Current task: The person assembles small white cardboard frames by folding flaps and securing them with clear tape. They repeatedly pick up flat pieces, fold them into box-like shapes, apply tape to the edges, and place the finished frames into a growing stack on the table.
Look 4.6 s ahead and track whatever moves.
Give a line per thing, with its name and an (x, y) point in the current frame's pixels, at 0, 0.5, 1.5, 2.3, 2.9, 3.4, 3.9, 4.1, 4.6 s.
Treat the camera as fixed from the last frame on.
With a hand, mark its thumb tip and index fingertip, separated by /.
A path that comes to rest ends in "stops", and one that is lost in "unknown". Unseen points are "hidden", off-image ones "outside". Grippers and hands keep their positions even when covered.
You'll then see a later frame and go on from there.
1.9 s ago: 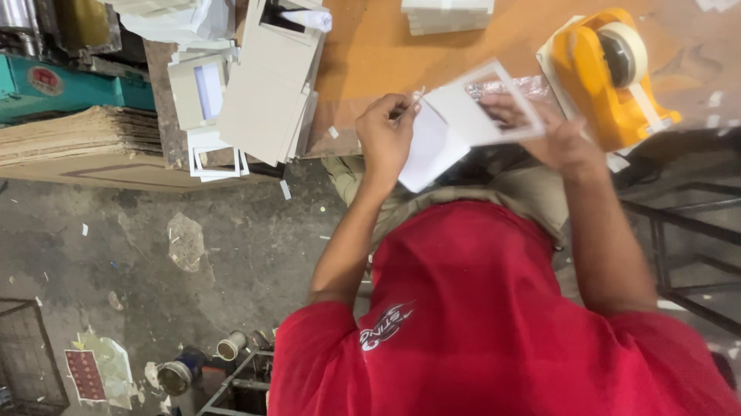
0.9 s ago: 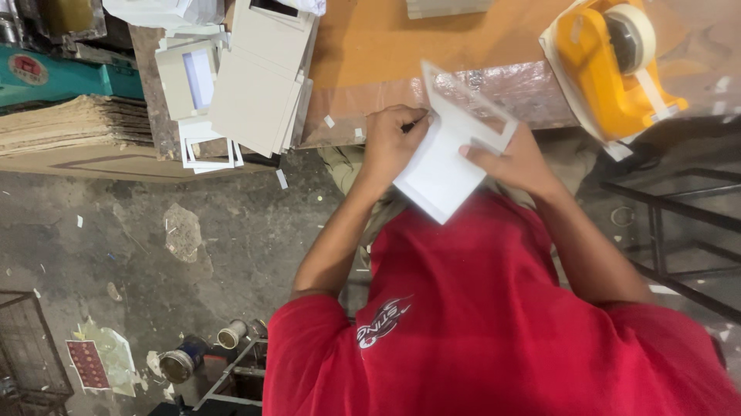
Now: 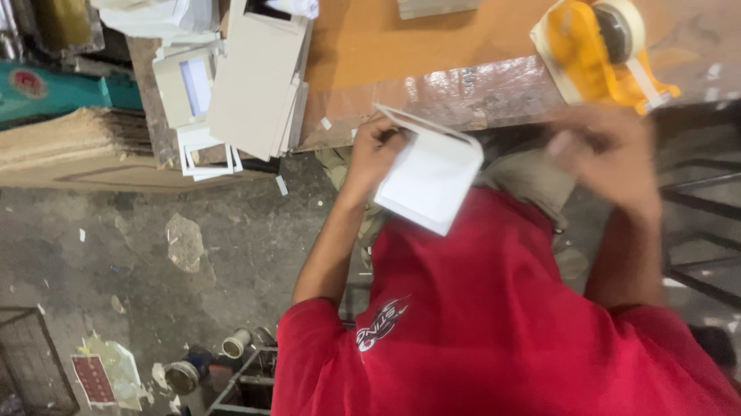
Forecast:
white cardboard box frame with window: (428, 168) (425, 149) (428, 145) (454, 185) (468, 199) (466, 200) stops
small piece of tape: hidden hidden hidden (550, 150) (522, 165) (518, 166) (525, 177) (520, 176) (515, 174)
left hand: (406, 136)/(415, 124) (400, 128)/(402, 125) (398, 126)/(401, 122) (431, 141)/(436, 132) (455, 170)/(452, 159) (456, 169)/(453, 158) (458, 173)/(452, 157) (455, 174)/(451, 160) (452, 174)/(451, 165)
right hand: (551, 139)/(550, 111) (653, 84)/(656, 84) (685, 125)/(683, 122) (556, 151)/(578, 101) (531, 166)/(546, 106) (524, 166)/(535, 111) (537, 175)/(538, 131) (532, 173)/(536, 132) (523, 177)/(529, 135)

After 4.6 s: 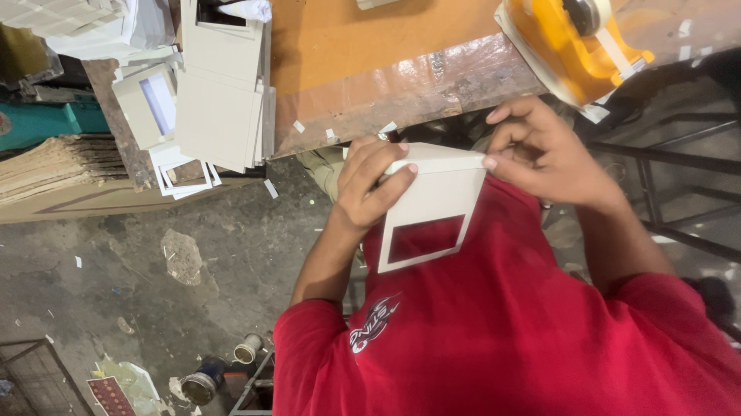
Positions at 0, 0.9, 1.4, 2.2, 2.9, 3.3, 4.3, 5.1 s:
white cardboard box frame with window: (431, 196) (407, 124) (415, 104) (410, 127) (414, 132) stops
left hand: (415, 171)/(410, 162) (366, 114)/(360, 102) (362, 121)/(368, 105) (402, 87)/(405, 70) (409, 84)/(409, 75) (407, 86)/(408, 80) (409, 89)/(411, 76) (412, 87)/(413, 73)
right hand: (491, 163)/(489, 121) (436, 105)/(443, 84) (442, 81)/(439, 71) (421, 106)/(420, 81) (425, 105)/(429, 90) (428, 106)/(431, 92) (423, 97)/(432, 89) (424, 95)/(436, 88)

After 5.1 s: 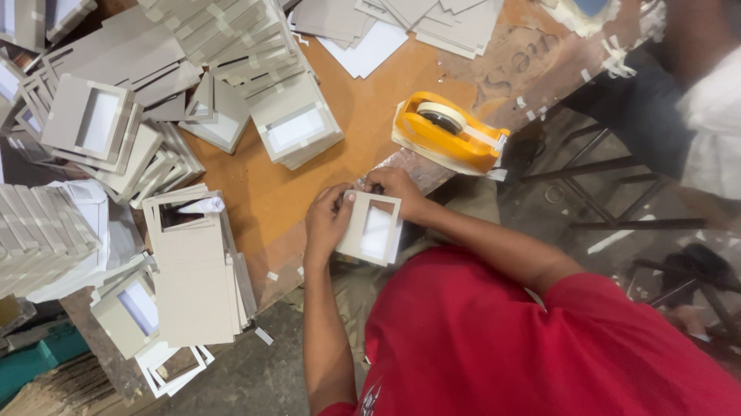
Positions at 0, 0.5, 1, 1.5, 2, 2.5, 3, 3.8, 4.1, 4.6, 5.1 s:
white cardboard box frame with window: (370, 228) (372, 227) (371, 225) (342, 194) (335, 191) (335, 191) (335, 191) (337, 192) (337, 193) (338, 186) (340, 187)
left hand: (351, 196)/(348, 186) (352, 196)/(349, 186) (350, 196)/(346, 186) (349, 218)/(335, 200) (358, 221)/(345, 208) (357, 221)/(343, 211) (357, 221)/(343, 212) (359, 220)/(344, 212) (357, 222)/(343, 213) (360, 218)/(346, 208) (359, 217)/(345, 207)
right hand: (364, 198)/(371, 189) (359, 198)/(373, 190) (369, 197)/(373, 188) (370, 165)/(369, 161) (475, 142)/(478, 128) (490, 124)/(499, 124) (499, 129)/(502, 123) (520, 131)/(529, 113) (515, 138)/(527, 128) (526, 131)/(527, 111) (504, 126)/(502, 120)

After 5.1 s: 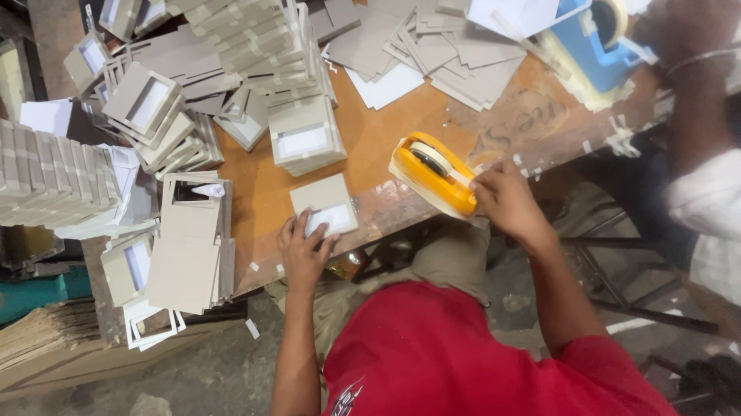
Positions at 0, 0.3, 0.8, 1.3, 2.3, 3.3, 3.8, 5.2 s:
white cardboard box frame with window: (324, 208) (325, 207) (325, 206) (321, 209) (313, 218) stops
small piece of tape: hidden hidden hidden (543, 164) hidden (348, 193) stops
small piece of tape: hidden hidden (489, 189) (517, 178) (369, 229) (349, 233) stops
left hand: (335, 238)/(325, 227) (337, 238)/(325, 227) (336, 238)/(325, 226) (334, 241)/(323, 232) (340, 240)/(332, 233) (338, 244)/(330, 236) (337, 240)/(334, 231) (337, 239)/(303, 196)
right hand: (475, 187)/(475, 181) (477, 187)/(483, 186) (495, 198)/(498, 198) (522, 188)/(525, 183) (377, 233)/(379, 190) (351, 230)/(353, 183) (349, 234)/(351, 188) (351, 231)/(344, 189)

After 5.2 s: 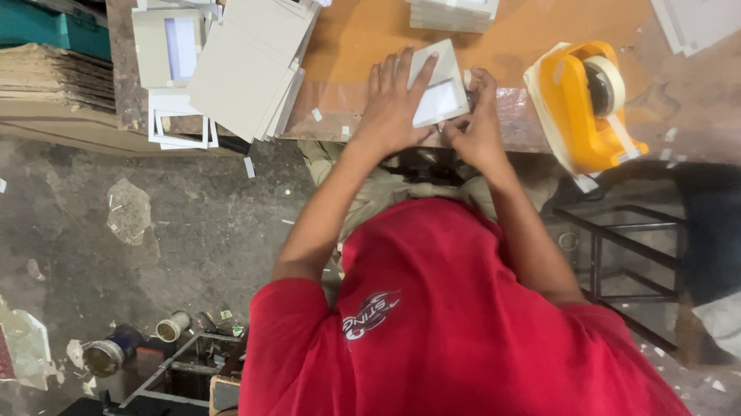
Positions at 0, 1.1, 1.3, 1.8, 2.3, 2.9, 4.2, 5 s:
white cardboard box frame with window: (425, 86) (420, 106) (421, 112) (436, 127) (428, 127) (434, 121) (386, 77) (385, 76)
small piece of tape: (468, 79) (469, 90) (481, 105) (502, 135) (517, 103) (501, 81) (420, 107) (416, 106)
small piece of tape: (441, 124) (445, 150) hidden hidden hidden hidden hidden hidden
left hand: (430, 126)/(432, 53) (429, 161)/(407, 84) (433, 164)/(395, 86) (444, 184)/(391, 96) (447, 182)/(386, 120) (425, 179)/(415, 93) (405, 114)/(399, 109) (405, 117)/(375, 49)
right hand: (447, 125)/(475, 70) (453, 150)/(518, 84) (458, 155)/(530, 105) (467, 167)/(558, 152) (468, 166)/(577, 113) (489, 103)/(537, 64) (420, 99)/(441, 71) (412, 96)/(440, 77)

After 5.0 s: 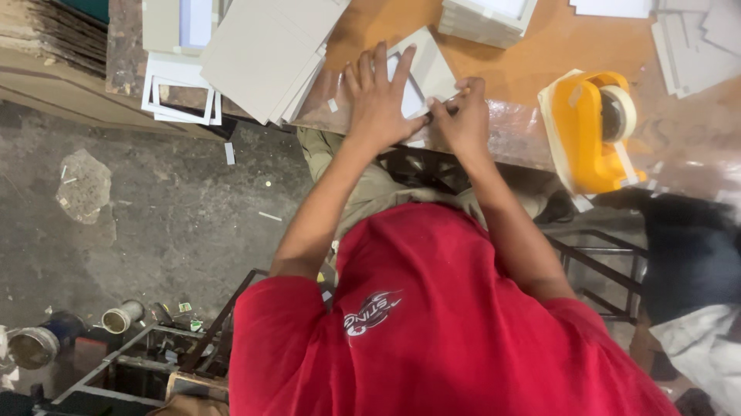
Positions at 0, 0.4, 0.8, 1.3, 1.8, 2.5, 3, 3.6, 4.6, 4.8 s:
white cardboard box frame with window: (410, 76) (419, 81) (447, 96) (478, 137) (486, 171) (427, 106) (425, 108) (424, 113) (425, 108) (425, 106)
small piece of tape: (436, 111) (435, 110) (458, 138) (484, 188) hidden hidden hidden hidden hidden hidden
small piece of tape: hidden hidden hidden hidden hidden hidden (629, 159) (643, 165) (661, 195) (496, 176)
left hand: (424, 120)/(409, 47) (424, 125)/(410, 49) (441, 148)/(434, 80) (471, 191)/(460, 131) (436, 196)/(488, 164) (413, 100)/(414, 79) (411, 99)/(409, 79) (408, 103)/(404, 82) (412, 100)/(394, 66) (437, 128)/(412, 79)
right hand: (432, 101)/(462, 86) (440, 118)/(442, 117) (464, 146)/(469, 136) (494, 190)/(501, 174) (512, 173)/(538, 132) (626, 163)/(630, 152) (639, 175)/(638, 176) (656, 180)/(689, 168) (661, 202)/(699, 199) (501, 182)/(502, 174)

